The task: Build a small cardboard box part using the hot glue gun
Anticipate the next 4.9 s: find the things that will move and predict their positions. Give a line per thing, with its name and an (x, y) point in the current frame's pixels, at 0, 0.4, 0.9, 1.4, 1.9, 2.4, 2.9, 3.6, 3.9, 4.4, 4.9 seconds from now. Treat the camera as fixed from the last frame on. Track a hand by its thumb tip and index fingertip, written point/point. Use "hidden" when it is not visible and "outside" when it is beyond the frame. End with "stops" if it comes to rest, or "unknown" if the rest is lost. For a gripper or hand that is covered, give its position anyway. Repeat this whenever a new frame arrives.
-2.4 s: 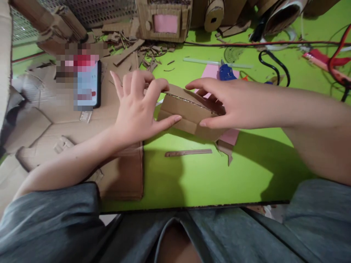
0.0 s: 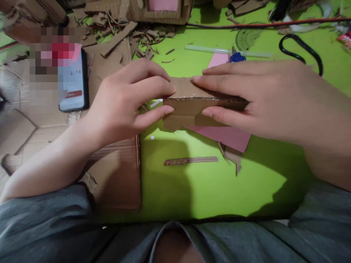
left hand: (173, 107)/(176, 98) (173, 107)/(176, 99) (175, 107)/(176, 99) (166, 104)/(172, 94) (171, 105)/(174, 95) (170, 109)/(178, 98) (170, 109)/(177, 93) (169, 108)/(181, 96) (170, 107)/(181, 95) (170, 105)/(178, 94) (167, 105)/(178, 91)
right hand: (202, 102)/(182, 81) (205, 99)/(181, 87) (206, 99)/(178, 91) (214, 96)/(189, 82) (209, 98)/(184, 82) (205, 98)/(178, 87) (204, 99)/(179, 85) (204, 99)/(177, 88) (205, 97)/(177, 86) (203, 102)/(180, 84) (203, 103)/(181, 82)

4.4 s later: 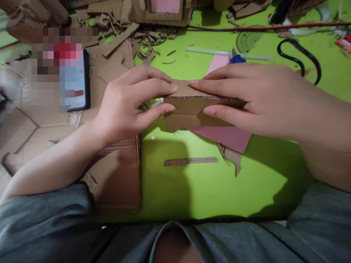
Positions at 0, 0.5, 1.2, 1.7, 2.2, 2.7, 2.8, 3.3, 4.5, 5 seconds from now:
small cardboard box with a long flap: (199, 104) (199, 104) (204, 101) (205, 100) (204, 100) (203, 97) (202, 96) (202, 97) (203, 98) (201, 101)
left hand: (171, 107)/(179, 96) (168, 106)/(179, 93) (166, 103)/(176, 94) (166, 106)/(171, 89) (166, 102)/(174, 92) (165, 104)/(171, 86) (164, 102)/(170, 83) (164, 99)/(171, 86) (164, 100)/(172, 88) (165, 108)/(170, 91)
right hand: (203, 104)/(181, 85) (203, 105)/(182, 84) (225, 110)/(202, 70) (244, 109)/(222, 67) (244, 103)/(217, 71) (229, 86)/(204, 59) (230, 89)/(197, 71) (226, 94)/(190, 86) (228, 99)/(189, 90) (230, 104)/(191, 94)

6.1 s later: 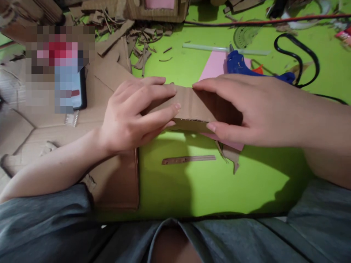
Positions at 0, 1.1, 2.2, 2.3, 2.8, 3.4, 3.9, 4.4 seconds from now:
small cardboard box with a long flap: (195, 108) (193, 108) (193, 108) (193, 108) (195, 109) (195, 100) (199, 98) (199, 97)
left hand: (168, 119)/(177, 111) (169, 121)/(180, 113) (167, 119)/(178, 110) (168, 120)/(179, 110) (167, 119)/(178, 109) (166, 112)/(174, 98) (167, 111)/(176, 97) (163, 107)/(173, 96)
right hand: (202, 121)/(177, 88) (202, 132)/(172, 94) (198, 123)/(175, 86) (201, 123)/(174, 84) (206, 127)/(183, 91) (199, 106)/(199, 109) (234, 66)/(210, 78) (224, 90)/(202, 89)

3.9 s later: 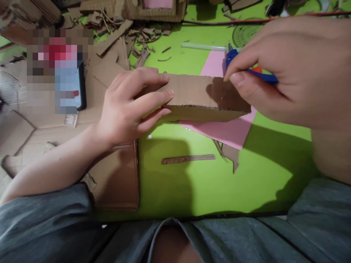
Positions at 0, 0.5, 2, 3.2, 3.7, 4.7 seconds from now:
small cardboard box with a long flap: (197, 98) (197, 96) (196, 95) (187, 97) (187, 97) (184, 96)
right hand: (231, 65)/(209, 78) (222, 89)/(200, 88) unknown

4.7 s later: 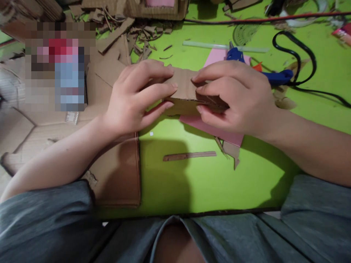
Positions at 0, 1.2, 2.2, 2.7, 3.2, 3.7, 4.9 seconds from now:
small cardboard box with a long flap: (186, 92) (185, 92) (195, 107) stops
left hand: (167, 106)/(177, 90) (158, 107)/(176, 88) (167, 102)/(182, 82) (169, 107)/(185, 86) (167, 113)/(182, 84) (168, 112)/(186, 83) (167, 114)/(187, 83)
right hand: (196, 102)/(194, 102) (196, 104)/(191, 104) (201, 99)/(185, 93) (201, 98)/(186, 97) (206, 102)/(178, 82) (209, 102)/(197, 90) (206, 107)/(170, 94)

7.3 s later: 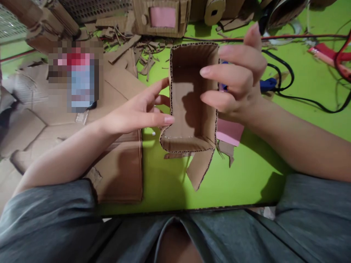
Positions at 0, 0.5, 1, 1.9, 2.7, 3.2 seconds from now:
small cardboard box with a long flap: (192, 104) (177, 85) (167, 86) (154, 87) (157, 105) (153, 97)
red-handled cutting tool: (329, 56) (329, 56) (329, 56) hidden (329, 49) (340, 49)
right hand: (197, 85)/(191, 97) (198, 105)/(204, 83) (247, 55)/(227, 25) (291, 56)/(282, 53) (305, 58)/(331, 55) (309, 52)/(339, 51)

